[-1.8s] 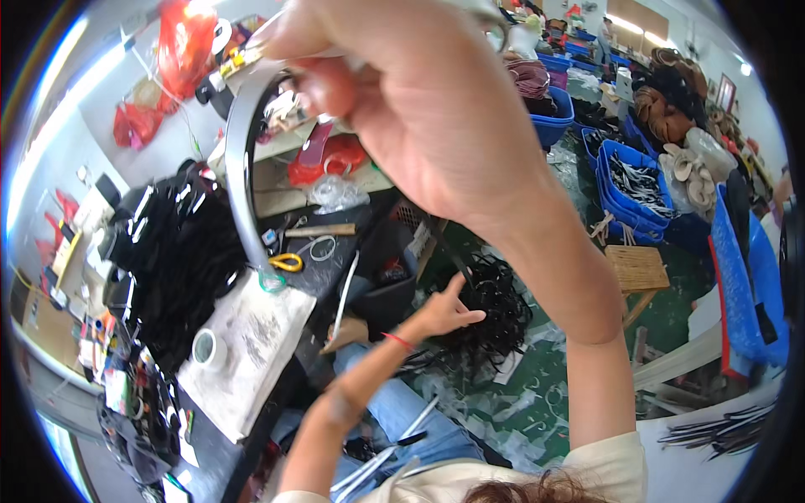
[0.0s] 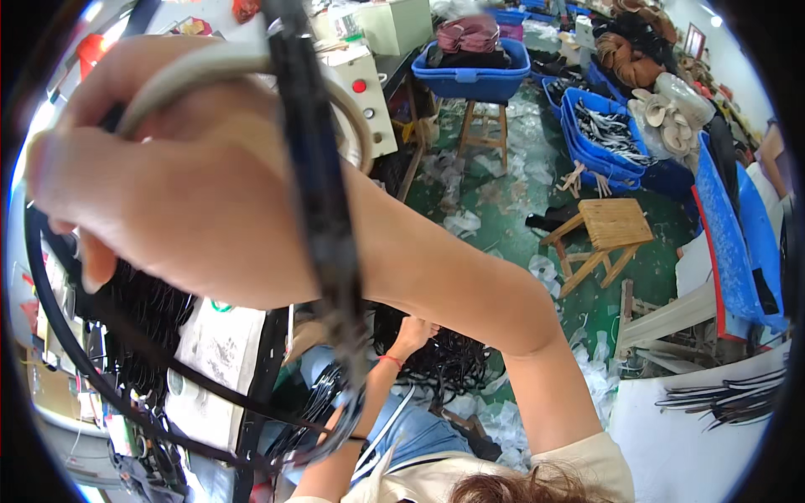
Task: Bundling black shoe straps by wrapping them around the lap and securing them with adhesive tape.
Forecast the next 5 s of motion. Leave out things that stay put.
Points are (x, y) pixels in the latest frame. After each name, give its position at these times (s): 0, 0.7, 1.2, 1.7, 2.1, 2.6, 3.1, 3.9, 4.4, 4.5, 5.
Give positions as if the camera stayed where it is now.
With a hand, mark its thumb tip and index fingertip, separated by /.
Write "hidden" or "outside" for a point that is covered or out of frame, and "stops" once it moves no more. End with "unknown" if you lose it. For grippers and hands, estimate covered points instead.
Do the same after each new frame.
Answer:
short curled white strip: (214, 63) (403, 198) (395, 201) (376, 225) (409, 215) (367, 313) (452, 320) (396, 375) (396, 370) (396, 368) (378, 380)
long strap with white end: (321, 214) (353, 366) (338, 377) (325, 394) (335, 415) (295, 456) (306, 467) (335, 459) (350, 442) (348, 443) (333, 454)
left hand: (429, 302)/(417, 285) (415, 269)/(411, 281) (377, 243)/(386, 263) (392, 223)/(397, 229) (342, 373)/(392, 387) outside (263, 497)/outside outside (341, 454)/(354, 461) (336, 458)/(350, 465) (323, 494)/(323, 481)
right hand: (66, 164)/(95, 195) (169, 248)/(243, 221) (242, 219)/(284, 218) (264, 261)/(293, 258) (322, 245)/(339, 236) (360, 355)/(373, 353) (424, 352)/(429, 349) (371, 393)/(376, 389) (380, 389)/(381, 385) (382, 389)/(384, 385) (366, 403)/(367, 399)

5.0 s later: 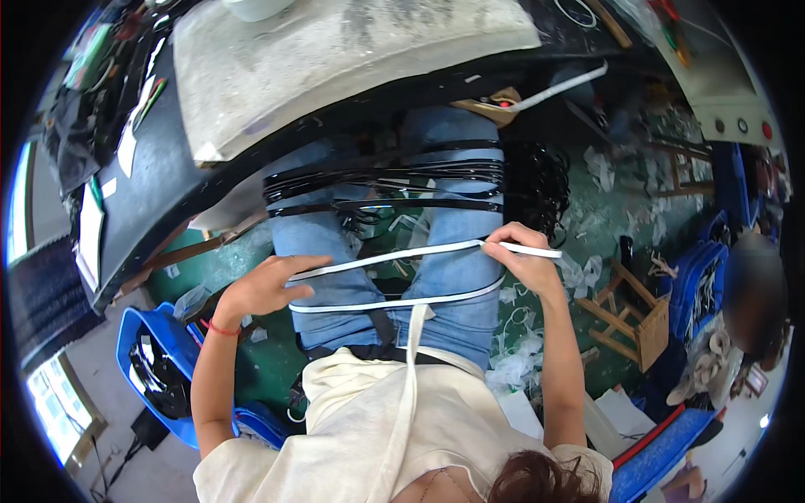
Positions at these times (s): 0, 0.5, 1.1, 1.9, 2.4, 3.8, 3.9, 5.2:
short curled white strip: (531, 250) (543, 254) (533, 249) (535, 243) (536, 240) (535, 241) (533, 240) (514, 288)
long strap with white end: (390, 257) (450, 250) (466, 246) (367, 249) (463, 244) (399, 250) (399, 250) (457, 256)
left hand: (324, 294)/(333, 271) (445, 254)/(433, 260) (466, 249)/(450, 257) (177, 258)/(175, 265) (458, 247)/(442, 250) (194, 259)/(189, 256) (219, 251)/(218, 245) (443, 265)/(430, 264)
right hand: (488, 248)/(492, 245) (505, 250)/(506, 236) (503, 240)/(489, 241) (501, 241)/(486, 243) (502, 236)/(487, 240) (497, 239)/(481, 238) (499, 240)/(483, 239) (493, 250)/(500, 248)

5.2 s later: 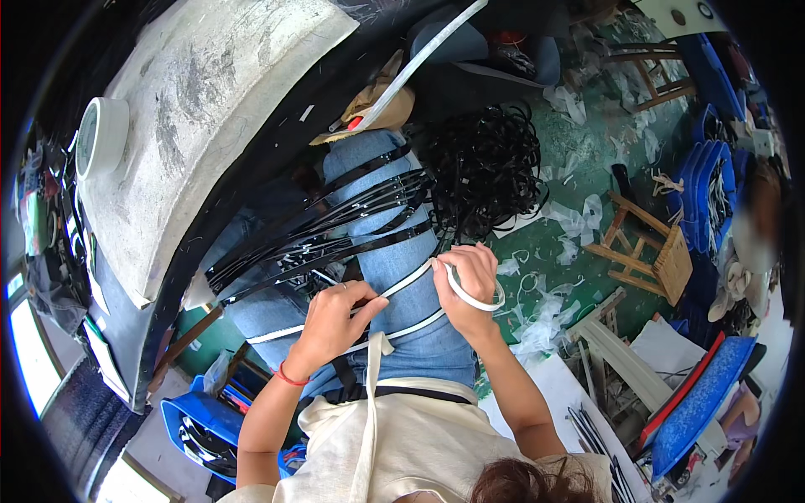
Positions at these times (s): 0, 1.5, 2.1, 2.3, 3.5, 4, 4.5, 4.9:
short curled white strip: (472, 299) (482, 231) (474, 270) (474, 266) (710, 223) (508, 155) (501, 223) (503, 222)
long strap with white end: (396, 287) (352, 293) (341, 298) (343, 297) (356, 359) (338, 293) (321, 307) (280, 324)
left hand: (383, 303)/(372, 304) (262, 339)/(258, 345) (245, 339)/(244, 345) (246, 338)/(245, 346) (318, 373)/(312, 369) (299, 325)/(299, 329) (280, 328)/(287, 327) (426, 284)/(418, 288)
right hand: (438, 264)/(443, 261) (444, 245)/(436, 245) (439, 253)/(447, 248) (438, 251)/(443, 248) (716, 173)/(687, 191) (472, 185)/(474, 172) (456, 266)/(459, 249) (464, 263)/(463, 258)

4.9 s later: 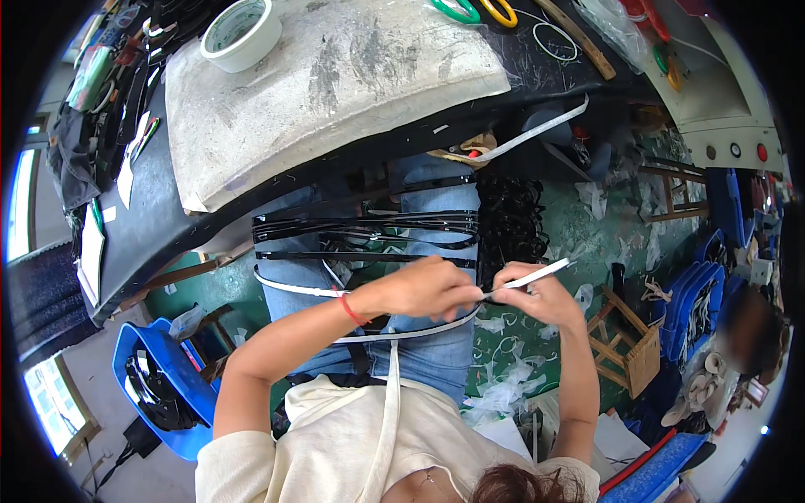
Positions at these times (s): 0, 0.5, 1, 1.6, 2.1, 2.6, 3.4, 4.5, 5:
short curled white strip: (538, 273) (567, 209) (575, 7) (538, 334) (575, 268) (664, 209) (529, 342) (491, 270) (561, 258)
long strap with white end: (321, 292) (370, 284) (390, 274) (595, 256) (496, 216) (323, 317) (380, 368) (391, 371) (391, 371)
scissors with green and yellow handles: (473, 10) (473, 10) (498, 8) (510, 299) (547, 269) (613, 190) (519, 29) stops
bunch of long black straps: (434, 226) (434, 226) (434, 226) (434, 226) (434, 226) (434, 226) (434, 226) (422, 222) (389, 270)
left hand: (474, 298)/(457, 303) (360, 290)/(360, 295) (386, 278)/(383, 282) (564, 246)/(549, 250) (430, 244)/(432, 249) (455, 351)/(463, 344) (331, 380)/(328, 360) (296, 245)/(295, 220) (139, 322)/(122, 296)
right hand: (499, 295)/(498, 291) (506, 181)/(510, 185) (498, 12)/(523, 3) (539, 294)/(498, 292) (550, 244)/(540, 262) (591, 185)/(623, 158) (499, 323)/(512, 310) (468, 258)/(491, 236) (582, 244)/(569, 242)

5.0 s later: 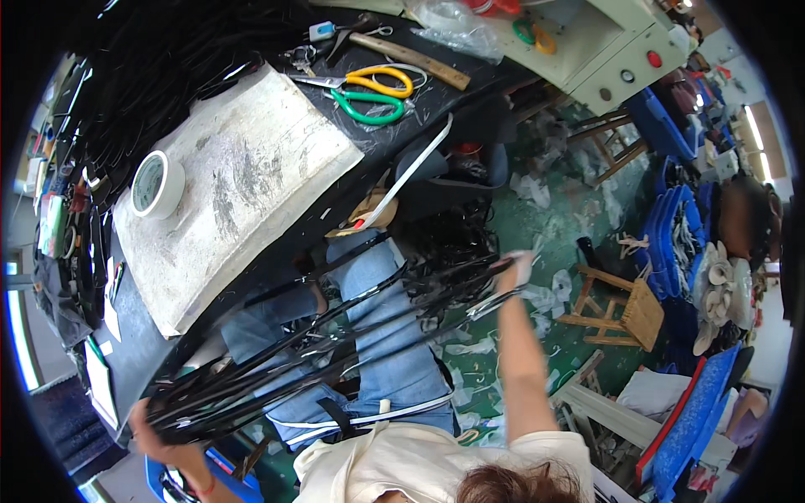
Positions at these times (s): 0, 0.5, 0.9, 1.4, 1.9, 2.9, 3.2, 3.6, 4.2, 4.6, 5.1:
short curled white strip: (522, 268) (702, 195) (659, 247) (627, 256) (605, 335) (495, 350) (637, 275) hidden hidden hidden hidden
bunch of long black straps: (365, 333) (490, 325) (482, 271) (431, 257) (424, 258) stops
single black strap: hidden hidden hidden (478, 278) (442, 326) (357, 373) (412, 348) (423, 299) (302, 391) (578, 429) (454, 341)
clear plastic film strip: hidden hidden hidden hidden hidden hidden hidden (589, 191) (529, 282) stops
left hand: (158, 414)/(141, 396) (247, 366)/(242, 340) (280, 339)/(278, 319) (244, 329)/(234, 308) (364, 325)/(370, 305) (253, 390)/(236, 394) (261, 400)/(231, 396) (273, 361)/(273, 354) (245, 380)/(242, 374) (498, 373)/(522, 313) (498, 355)/(495, 366)
right hand: (537, 246)/(525, 250) (687, 151)/(686, 149) (634, 236)/(644, 220) (602, 223)/(608, 223) (562, 292)/(599, 276) (453, 334)/(469, 333) (629, 239)/(625, 253) (645, 197)/(648, 206) (771, 204)/(756, 201) outside/(655, 497) (533, 307)/(541, 316)

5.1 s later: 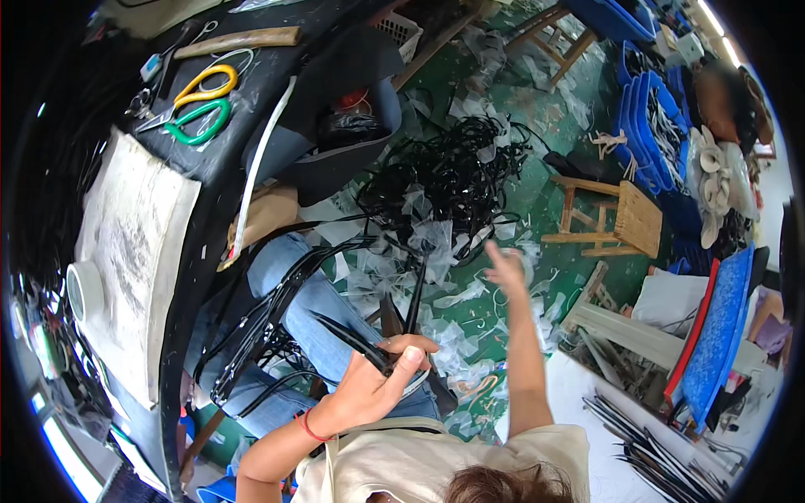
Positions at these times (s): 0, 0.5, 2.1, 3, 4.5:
short curled white strip: hidden (569, 334) (471, 292) (595, 95) (685, 175)
single black strap: (365, 346) (333, 298) (338, 295) (441, 209) (585, 279)
clear plastic film strip: (430, 239) (499, 277) hidden hidden hidden
left hand: (418, 351)/(429, 355) (382, 293)/(402, 299) (396, 301)/(408, 309) (339, 332)/(349, 336) (460, 79)/(465, 47)
right hand: (489, 243)/(505, 248) (548, 312)/(555, 310) (436, 280)/(460, 254) (558, 52)/(551, 62) (671, 137)/(659, 139)

